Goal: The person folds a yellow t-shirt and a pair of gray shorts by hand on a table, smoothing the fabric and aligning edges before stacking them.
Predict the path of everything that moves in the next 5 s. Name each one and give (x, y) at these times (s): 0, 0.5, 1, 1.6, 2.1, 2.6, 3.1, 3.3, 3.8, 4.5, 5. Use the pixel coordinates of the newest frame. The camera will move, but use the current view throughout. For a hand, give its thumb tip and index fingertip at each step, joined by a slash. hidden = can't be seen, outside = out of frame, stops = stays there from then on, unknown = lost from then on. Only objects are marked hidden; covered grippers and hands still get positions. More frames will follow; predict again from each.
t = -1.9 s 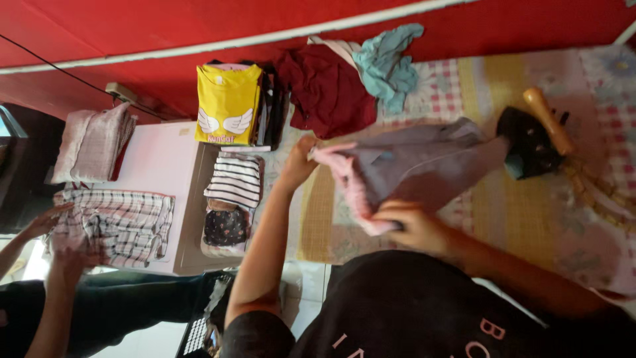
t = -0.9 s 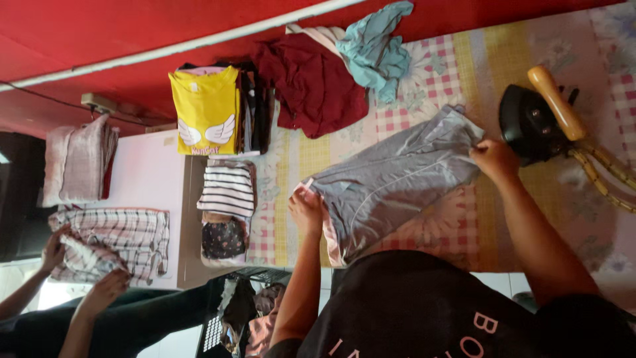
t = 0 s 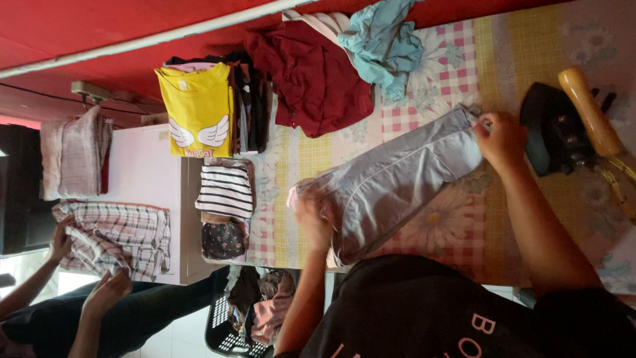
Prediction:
gray shorts with pink waistband: (390, 182) (386, 184) (388, 208) (396, 213) (404, 212) (401, 215) (397, 218) (387, 209) (385, 211) (379, 212) (383, 209)
left hand: (327, 204)/(316, 192) (349, 262)/(327, 248) (304, 267)/(308, 259) (330, 208)/(324, 192) (317, 204)/(319, 192) (320, 200)/(318, 194) (341, 206)/(341, 193) (423, 211)/(426, 201) (439, 198)/(442, 198) (432, 192)/(437, 184) (444, 182)/(447, 176)
right hand: (472, 125)/(481, 125) (471, 138)/(482, 132) (496, 178)/(503, 173) (478, 166)/(482, 163) (504, 189)/(503, 187) (490, 177)/(491, 174) (480, 189)/(490, 186) (461, 204)/(467, 196) (487, 207)/(492, 202) (488, 193)/(489, 188) (504, 183)/(522, 155)

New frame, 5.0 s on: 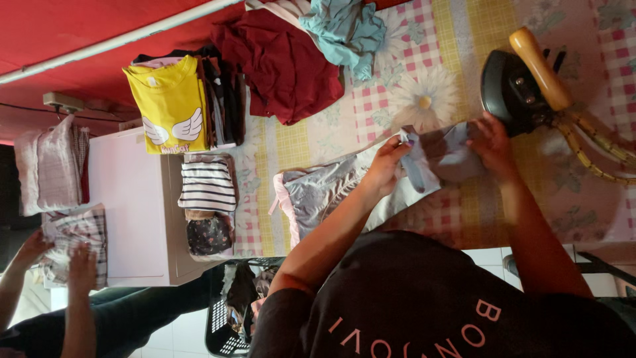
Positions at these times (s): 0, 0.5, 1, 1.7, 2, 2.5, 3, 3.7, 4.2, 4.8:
gray shorts with pink waistband: (356, 182) (369, 177) (380, 183) (373, 183) (369, 179) (368, 177) (333, 199) (353, 166) (363, 180) (366, 177)
black iron with wooden handle: (523, 87) (523, 87) (523, 87) (523, 87) (523, 87) (524, 77) (371, 171) (358, 197) (488, 106) (510, 96)
left hand: (409, 146)/(412, 140) (451, 145)/(452, 135) (322, 173)/(318, 159) (285, 171)/(280, 170) (284, 173)/(274, 166) (282, 194)/(267, 183) (277, 200)/(265, 191) (283, 197)/(267, 188) (283, 195)/(269, 186) (317, 202)/(302, 184)
right hand: (470, 143)/(484, 113) (478, 149)/(483, 134) (458, 136)/(460, 122) (450, 129)/(461, 119) (455, 125)/(460, 126) (513, 81)/(531, 62) (358, 176)/(370, 147) (339, 203)/(346, 170) (483, 88)/(508, 84) (425, 149)/(440, 118)

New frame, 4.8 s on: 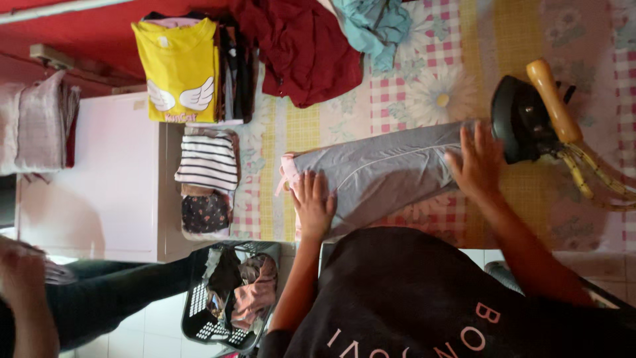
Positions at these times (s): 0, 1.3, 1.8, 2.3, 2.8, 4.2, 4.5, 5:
gray shorts with pink waistband: (383, 176) (346, 173) (349, 171) (358, 171) (362, 168) (334, 186) (332, 193) (335, 194)
left hand: (330, 196)/(317, 176) (344, 203)/(335, 191) (359, 210)/(353, 188) (370, 201)/(373, 190) (385, 203)/(383, 186) (309, 199)/(294, 180) (302, 201)/(284, 184) (300, 165)/(293, 158)
right hand: (445, 156)/(465, 127) (374, 190)/(372, 178) (394, 175)/(393, 161) (396, 145)/(393, 143) (414, 156)/(430, 142) (320, 203)/(316, 180) (329, 167)/(327, 152) (338, 158)/(339, 151)

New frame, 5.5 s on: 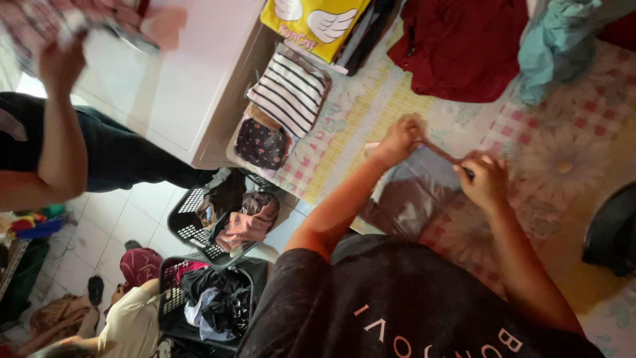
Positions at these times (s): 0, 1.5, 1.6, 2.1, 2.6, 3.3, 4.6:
gray shorts with pink waistband: (412, 189) (419, 205) (414, 198) (428, 191) (431, 188) (428, 175) (276, 86)
black iron with wooden handle: (613, 231) (438, 178) (433, 184) (508, 209) (595, 222) (600, 186) (600, 186)
left hand: (421, 146)/(422, 137) (384, 189)/(380, 186) (382, 189)/(379, 186) (381, 188)/(378, 189) (362, 205)/(362, 201) (412, 206)/(418, 209) (259, 121)/(250, 112)
right hand: (453, 167)/(462, 167) (432, 179)/(457, 155) (426, 192)/(450, 165) (513, 212)/(541, 199) (586, 194)/(593, 206) (458, 170)/(475, 151) (303, 67)/(297, 47)

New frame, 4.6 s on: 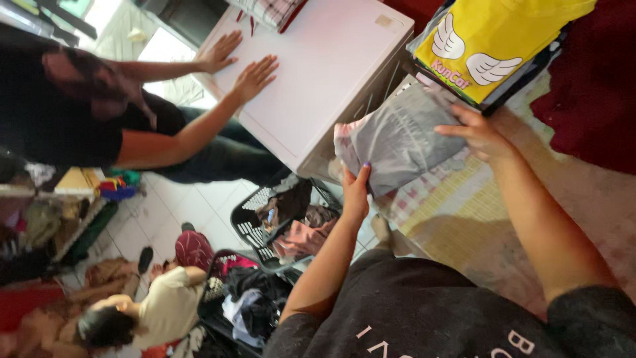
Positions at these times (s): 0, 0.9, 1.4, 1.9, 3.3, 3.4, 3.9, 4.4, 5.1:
gray shorts with pink waistband: (400, 139) (391, 139) (395, 136) (404, 130) (422, 164) stops
dark red garment: (594, 94) (594, 94) (594, 94) (630, 100) (545, 292) (544, 292) (523, 265) outside (532, 246)
left hand: (368, 167)/(360, 155) (356, 183)/(346, 165) (399, 157)/(397, 126) (406, 166)/(416, 149) (537, 292)/(559, 277) (531, 285)/(549, 271) (549, 320)/(539, 280) (597, 282)/(616, 281) (466, 267)/(465, 258)
right hand: (442, 131)/(435, 107) (414, 125)/(426, 113) (401, 93)/(402, 90) (563, 144)/(592, 127) outside outside outside outside outside

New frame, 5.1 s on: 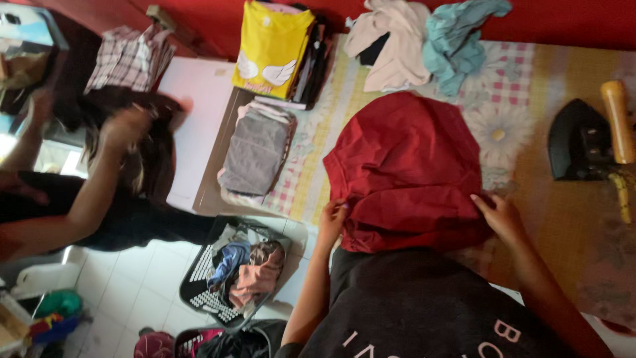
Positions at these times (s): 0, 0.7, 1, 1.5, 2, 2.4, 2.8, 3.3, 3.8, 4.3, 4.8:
dark red garment: (407, 174) (366, 174) (364, 199) (366, 188) (403, 207) (414, 174) (414, 177) (425, 189) (430, 207) (442, 246) (456, 262)
left hand: (344, 207)/(342, 202) (337, 191)/(335, 178) (287, 210)/(289, 202) (351, 186)/(335, 170) (310, 216)/(311, 201) (382, 190)/(374, 176) (352, 221)/(346, 214) (373, 204)/(375, 194) (375, 230)/(370, 224) (387, 309)/(385, 295) (396, 233)/(387, 219)
right hand: (474, 197)/(481, 197) (374, 223)/(369, 207) (473, 212)/(474, 209) (377, 188)/(381, 174) (557, 161)/(555, 159) (419, 183)/(422, 167) (423, 196)/(425, 195) (437, 204)/(437, 205) (471, 259)/(472, 258) (397, 268)/(410, 247) (534, 261)/(530, 265)

